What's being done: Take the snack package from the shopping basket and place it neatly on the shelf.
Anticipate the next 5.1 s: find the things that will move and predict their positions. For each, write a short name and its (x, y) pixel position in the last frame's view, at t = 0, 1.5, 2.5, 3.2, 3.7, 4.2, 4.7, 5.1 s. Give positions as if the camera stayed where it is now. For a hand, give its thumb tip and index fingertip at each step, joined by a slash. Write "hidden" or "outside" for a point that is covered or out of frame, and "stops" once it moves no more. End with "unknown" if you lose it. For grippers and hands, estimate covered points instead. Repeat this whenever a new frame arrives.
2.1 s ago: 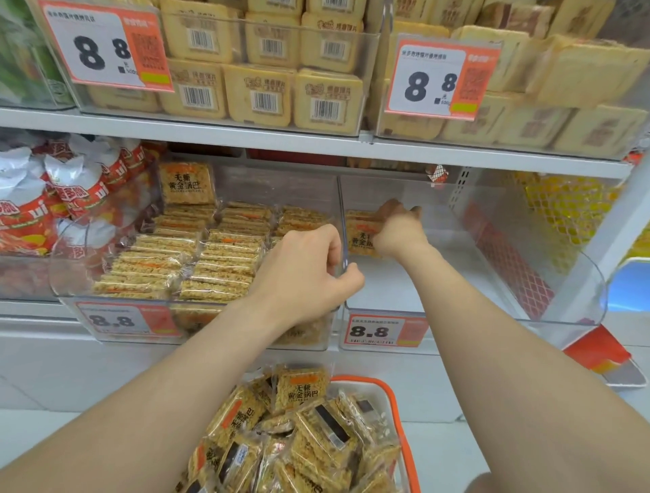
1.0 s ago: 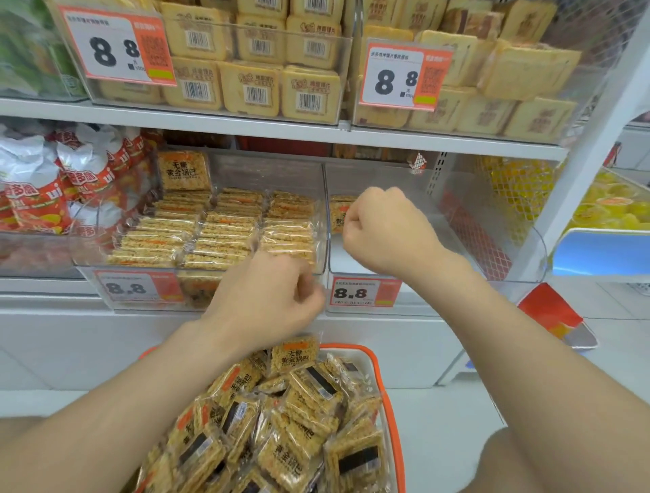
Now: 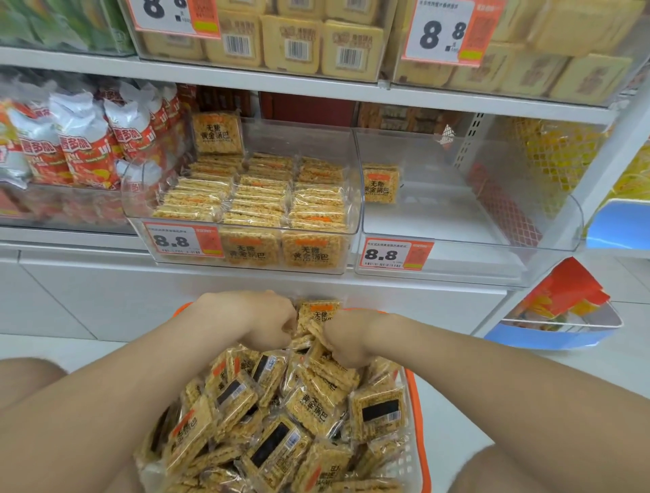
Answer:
golden rice cracker packet: (318, 316) (233, 164) (212, 137) stops
golden rice cracker packet: hidden hidden hidden (300, 317) (306, 320) (281, 323) (257, 242) (259, 206)
left hand: (289, 336)/(290, 328) (188, 206)/(194, 187) (189, 207)/(188, 211) (264, 324)/(254, 321) (268, 327)/(260, 325) (252, 321)/(247, 308) (248, 247)/(253, 238) (226, 182)/(239, 196)
right hand: (344, 344)/(352, 350) (237, 150)/(248, 139) (248, 161)/(240, 125) (329, 312)/(322, 317) (337, 326)/(327, 327) (301, 321)/(293, 318) (274, 209)/(280, 198) (289, 192)/(295, 190)

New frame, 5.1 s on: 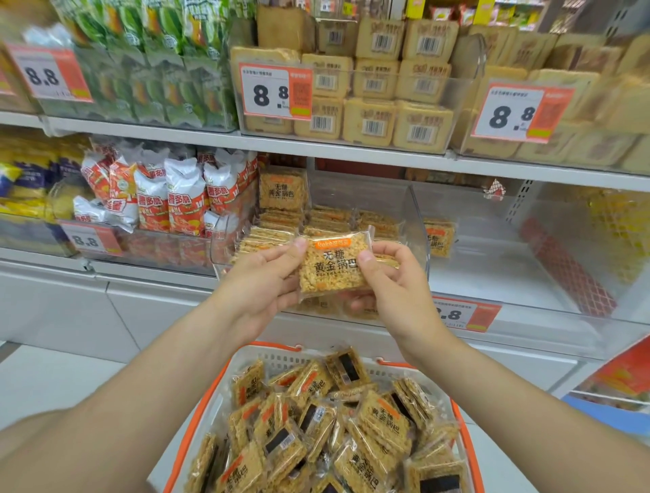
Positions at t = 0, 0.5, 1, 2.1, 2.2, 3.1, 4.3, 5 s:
golden rice cracker packet: (334, 262) (314, 227) (280, 193) (283, 195) (283, 195) (283, 195) (283, 195) hidden
golden rice cracker packet: (384, 420) (384, 420) (384, 420) (384, 420) (384, 420) (378, 408) (328, 248) (282, 204)
left hand: (309, 241)/(312, 251) (284, 208)/(279, 231) (303, 262)/(283, 236) (345, 347)/(337, 351) (349, 395)/(332, 396) (371, 440)/(369, 375) (329, 283)/(320, 224) (280, 255)/(256, 268)
right hand: (364, 252)/(367, 249) (335, 217)/(344, 208) (295, 192)/(307, 185) (376, 354)/(386, 364) (389, 370)/(399, 379) (396, 364)/(393, 366) (353, 243)/(338, 248) (301, 207)/(309, 203)

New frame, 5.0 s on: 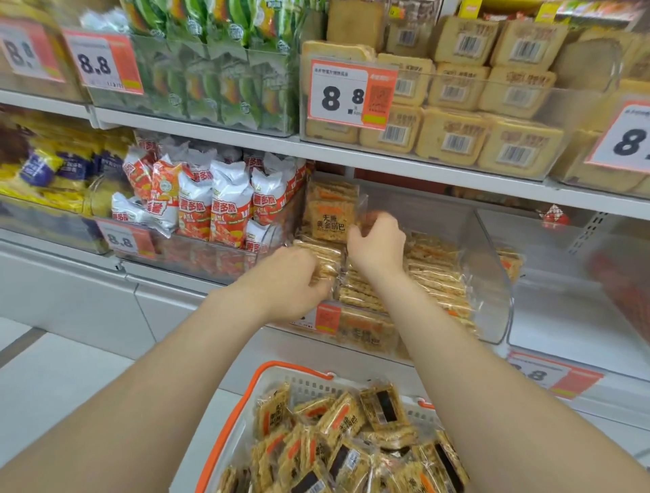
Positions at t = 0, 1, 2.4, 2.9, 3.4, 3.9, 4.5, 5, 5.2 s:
golden rice cracker packet: (417, 479) (417, 479) (417, 479) outside (414, 442) (397, 347) (358, 249) (331, 226) (324, 222)
left hand: (330, 280)/(303, 292) (328, 278)/(303, 291) outside/(408, 472) outside/(415, 457) (388, 441)/(394, 441) (361, 369)/(380, 356) (308, 257)/(302, 232) (317, 264)/(322, 249) (326, 266)/(326, 233)
right hand: (354, 225)/(362, 221) (342, 213)/(354, 225) (451, 452)/(475, 467) (449, 448)/(443, 440) (448, 397)/(420, 388) (426, 314)/(438, 350) (390, 256)/(396, 233) (357, 241)/(363, 212) (353, 251)/(335, 234)

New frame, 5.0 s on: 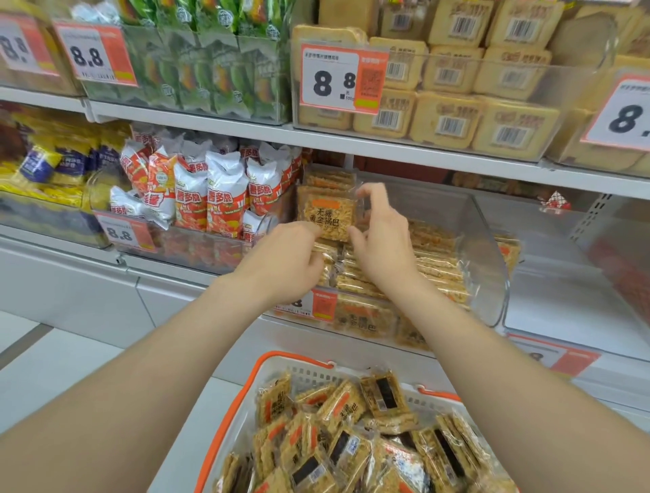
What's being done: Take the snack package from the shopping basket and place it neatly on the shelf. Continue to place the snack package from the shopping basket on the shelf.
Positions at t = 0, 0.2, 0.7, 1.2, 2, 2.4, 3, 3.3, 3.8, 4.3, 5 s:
golden rice cracker packet: (392, 484) (392, 484) (392, 484) (392, 484) (392, 484) outside (428, 407) (473, 353) (530, 259) (493, 264) (493, 264)
left hand: (312, 252)/(318, 237) (322, 254)/(321, 221) (331, 249)/(331, 219) (337, 264)/(340, 260) outside/(406, 482) (406, 492)/(408, 479) (440, 378)/(458, 387) (489, 316)/(490, 302) (521, 302)/(508, 275) (517, 294)/(496, 284) (523, 292)/(493, 284)
right hand: (352, 228)/(358, 199) (349, 239)/(331, 223) (350, 256)/(343, 208) (370, 262)/(364, 261) (461, 474)/outside (469, 459)/(451, 457) (498, 415)/(491, 426) (522, 324)/(550, 352) (585, 248)/(590, 279) (517, 269)/(522, 264) (525, 273)/(510, 250)

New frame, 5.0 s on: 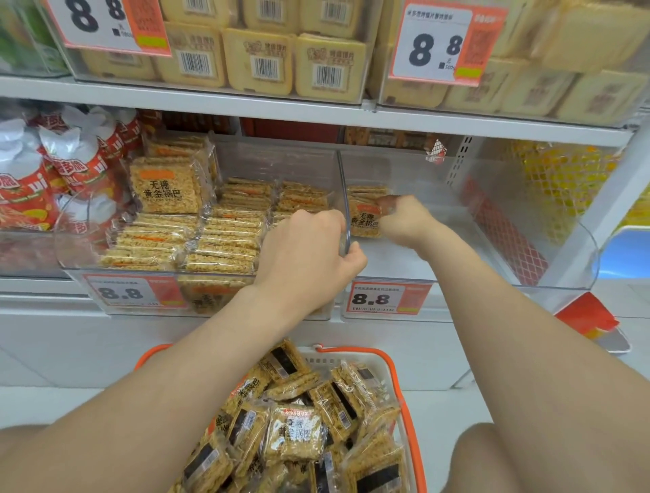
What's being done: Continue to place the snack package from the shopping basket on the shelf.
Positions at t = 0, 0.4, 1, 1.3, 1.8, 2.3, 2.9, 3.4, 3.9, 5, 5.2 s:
golden rice cracker packet: hidden hidden (383, 427) (386, 436) (345, 410) (315, 337) (251, 233) (175, 194) (150, 183) (155, 194) (155, 194)
left hand: (358, 240)/(341, 237) (364, 243)/(343, 231) (370, 456)/(353, 448) (374, 487)/(362, 464) (310, 379)/(322, 397) (286, 279)/(304, 313) (197, 189)/(209, 222) (122, 222)/(120, 183) (139, 239)/(150, 187) (185, 288)/(195, 306) (219, 370)/(225, 387)
right hand: (388, 221)/(379, 201) (413, 221)/(394, 207) (401, 390)/(413, 410) (380, 399)/(395, 417) (367, 472)/(347, 394) (337, 332)/(328, 330) (270, 233)/(295, 181) (194, 189)/(207, 169) (170, 185)/(209, 165) (232, 340)/(231, 360) (292, 406)/(286, 402)

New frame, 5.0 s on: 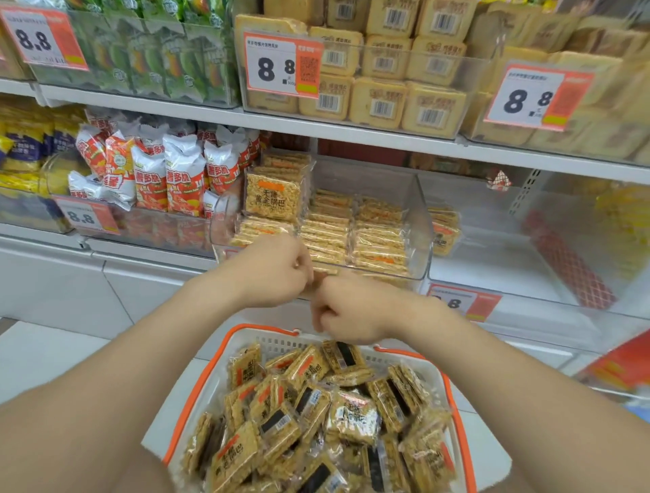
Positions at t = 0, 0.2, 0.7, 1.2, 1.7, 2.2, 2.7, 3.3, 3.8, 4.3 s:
golden rice cracker packet: (279, 428) (279, 428) (279, 428) (293, 450) (313, 390) (328, 297) (388, 256) (452, 233) (439, 244) (434, 245)
left hand: (300, 270)/(307, 284) (313, 340)/(314, 356) (273, 429)/(309, 417) (295, 449)/(299, 446) (329, 350)/(333, 362) (311, 260)/(313, 282) (348, 215)/(357, 232) (445, 246)/(427, 238) stops
right hand: (332, 315)/(328, 332) (368, 381)/(358, 380) (376, 420)/(373, 425) (362, 411)/(363, 417) (339, 381)/(331, 345) (348, 290)/(339, 267) (403, 241)/(410, 217) (472, 219)/(484, 215) (456, 242)/(466, 236) (452, 238)/(455, 240)

